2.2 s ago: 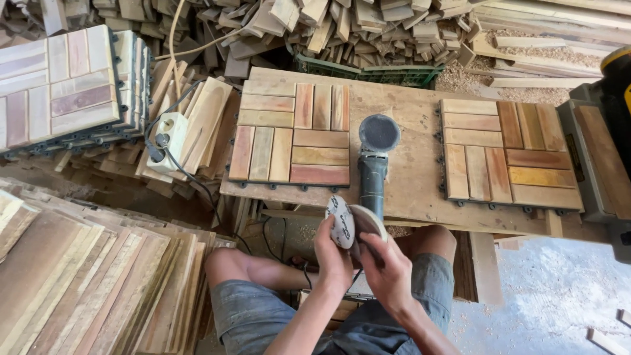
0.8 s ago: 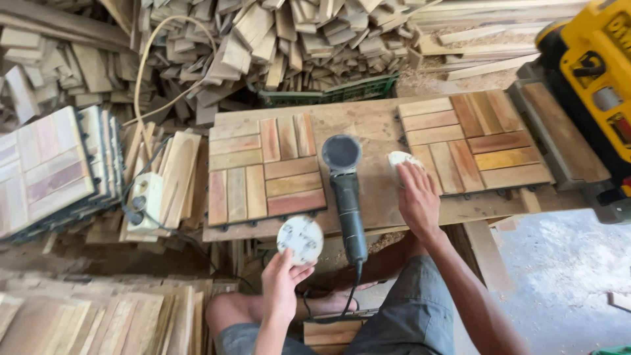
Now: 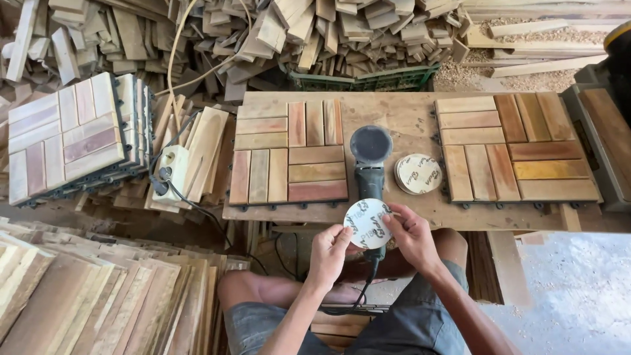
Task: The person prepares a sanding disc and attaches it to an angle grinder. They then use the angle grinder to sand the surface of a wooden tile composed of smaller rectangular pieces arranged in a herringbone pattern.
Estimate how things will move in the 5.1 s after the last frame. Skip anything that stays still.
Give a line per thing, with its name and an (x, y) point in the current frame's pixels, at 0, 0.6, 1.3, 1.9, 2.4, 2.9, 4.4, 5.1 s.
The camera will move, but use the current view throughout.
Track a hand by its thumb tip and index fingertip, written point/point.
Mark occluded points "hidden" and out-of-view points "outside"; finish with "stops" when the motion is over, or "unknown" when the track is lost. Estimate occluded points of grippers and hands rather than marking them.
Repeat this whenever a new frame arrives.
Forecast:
single maroon sanding disc with white back: (370, 223) (386, 220) (383, 175) (370, 136) (367, 140) (366, 141) (360, 147) (351, 150)
blue-gray angle grinder: (370, 185) (370, 185) (370, 185) (370, 185) (370, 185) (370, 185) (362, 193) (359, 196)
left hand: (352, 226)/(359, 232) (391, 250)/(382, 221) (374, 180)/(368, 167) (357, 134)/(355, 132) (352, 139)/(352, 135) (351, 139)/(349, 131) (341, 147)/(343, 135) (336, 152)/(335, 140)
right hand: (385, 218)/(383, 206) (385, 222)/(380, 199) (402, 162)/(397, 162) (380, 123)/(385, 122) (376, 129)/(384, 128) (375, 130)/(383, 129) (383, 136)/(376, 150) (362, 134)/(359, 133)

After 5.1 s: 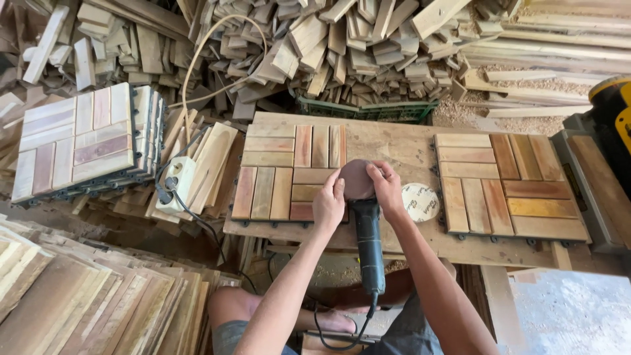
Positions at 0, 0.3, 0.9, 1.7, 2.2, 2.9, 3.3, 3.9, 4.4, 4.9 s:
single maroon sanding disc with white back: (357, 179) (370, 178) (372, 179) (369, 182) (372, 191) (372, 186) (372, 183) (370, 188) (375, 184) (361, 198)
blue-gray angle grinder: (367, 226) (373, 226) (370, 227) (364, 216) (366, 219) (373, 225) (378, 234) (393, 208) (387, 221) (392, 226)
left hand: (341, 180)/(341, 169) (359, 180)/(355, 170) (367, 191)/(362, 189) (385, 225)/(378, 214) (385, 226)/(380, 221) (385, 227)/(380, 222) (375, 213)/(374, 210) (362, 156)/(363, 171) (358, 165)/(358, 174) (358, 160)/(355, 167)
right hand: (367, 165)/(364, 164) (377, 155)/(376, 161) (382, 156)/(380, 164) (366, 134)/(378, 126) (358, 154)/(363, 140) (343, 163)/(354, 147) (365, 155)/(370, 160) (370, 149)/(371, 165) (373, 143)/(372, 163) (362, 155)/(366, 173)

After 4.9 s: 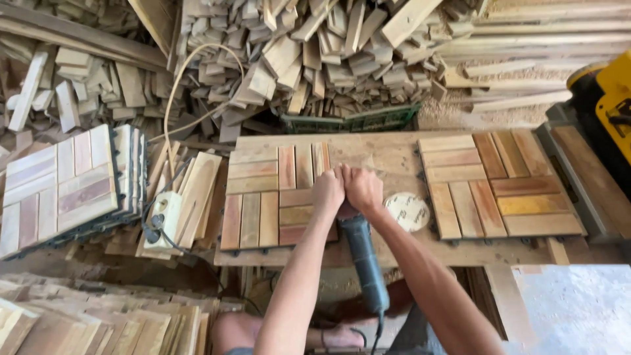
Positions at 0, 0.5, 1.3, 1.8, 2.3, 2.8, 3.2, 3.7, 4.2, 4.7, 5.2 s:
single maroon sanding disc with white back: (347, 205) (349, 201) (345, 202) (346, 200) (347, 198) (349, 195) (353, 193) stops
blue-gray angle grinder: (358, 242) (365, 234) stops
left hand: (340, 167)/(340, 174) (328, 167)/(335, 179) (325, 170)/(332, 178) (325, 171)/(334, 180) (328, 169)/(336, 178) (331, 166)/(338, 176) (335, 162)/(342, 174) (335, 165)/(342, 177) (337, 158)/(341, 175) stops

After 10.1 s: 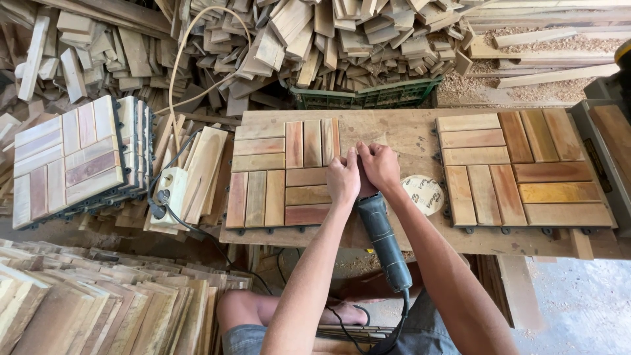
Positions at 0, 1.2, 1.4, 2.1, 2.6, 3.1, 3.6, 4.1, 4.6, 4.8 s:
wooden slat tile with reddish strips: (286, 171) (286, 171) (286, 171) (286, 171) (286, 171) (286, 171) (286, 171) (286, 171) (290, 172) (296, 184)
left hand: (352, 150)/(352, 166) (344, 151)/(353, 161) (344, 152)/(349, 158) (333, 163)/(345, 176) (279, 196)/(271, 191) (245, 196)/(229, 193) (314, 214)/(301, 194) (282, 186)/(256, 162) (268, 175)/(245, 165) (274, 190)/(249, 178)
right hand: (358, 147)/(362, 162) (354, 142)/(362, 163) (369, 133)/(362, 159) (362, 152)/(361, 168) (367, 233)/(388, 199) (364, 238)/(389, 200) (361, 239)/(387, 198) (367, 235)/(392, 200) (365, 236)/(390, 202) (364, 236)/(389, 204)

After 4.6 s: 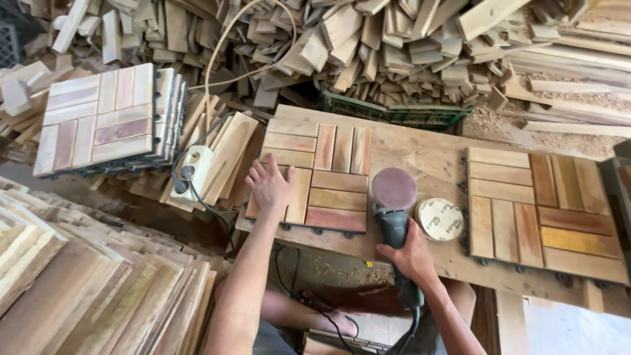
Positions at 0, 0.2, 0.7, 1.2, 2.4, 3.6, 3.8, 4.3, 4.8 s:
wooden slat tile with reddish strips: (313, 171) (316, 183) (315, 201) (313, 200) (308, 199) (313, 205) (315, 201) (316, 190) (315, 189)
left hand: (292, 169)/(270, 156) (296, 185)/(273, 169) (293, 201)/(272, 183) (291, 194)/(276, 169) (286, 195)/(265, 181) (355, 269)/(334, 231) (357, 263)/(339, 223) (355, 251)/(339, 212) (340, 242)/(330, 209)

